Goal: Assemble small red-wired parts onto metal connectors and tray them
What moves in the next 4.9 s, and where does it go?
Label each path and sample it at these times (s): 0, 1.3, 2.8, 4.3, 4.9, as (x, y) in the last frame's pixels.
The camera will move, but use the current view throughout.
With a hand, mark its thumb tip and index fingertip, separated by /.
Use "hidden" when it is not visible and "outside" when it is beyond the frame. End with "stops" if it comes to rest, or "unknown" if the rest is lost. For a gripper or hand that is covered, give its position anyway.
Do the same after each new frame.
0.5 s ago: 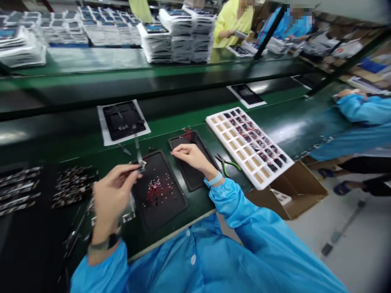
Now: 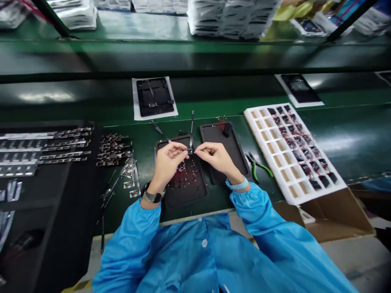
small connector board with ribbon cable: (191, 149) (192, 155) (191, 162) (163, 145) (170, 146)
small red-wired part: hidden hidden hidden (194, 172) (201, 160)
left hand: (189, 152)/(185, 149) (189, 157)/(189, 156) (191, 163)/(188, 161) (160, 145)/(157, 139) (167, 146)/(165, 141)
right hand: (196, 152)/(195, 155) (193, 160)/(193, 163) (191, 166)/(192, 167) (197, 170)/(195, 170) (202, 155)/(200, 153)

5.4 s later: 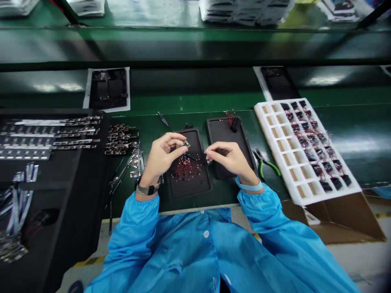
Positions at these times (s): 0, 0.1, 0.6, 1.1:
small connector board with ribbon cable: (186, 146) (192, 152) (197, 163) (197, 165)
small red-wired part: (206, 156) (203, 157) (200, 160) (199, 162)
left hand: (188, 149)/(187, 139) (192, 152)/(192, 146) (197, 160)/(202, 158) (198, 162)/(198, 161)
right hand: (206, 153)/(205, 156) (203, 156)/(203, 159) (201, 163)/(201, 166) (199, 165)/(201, 169)

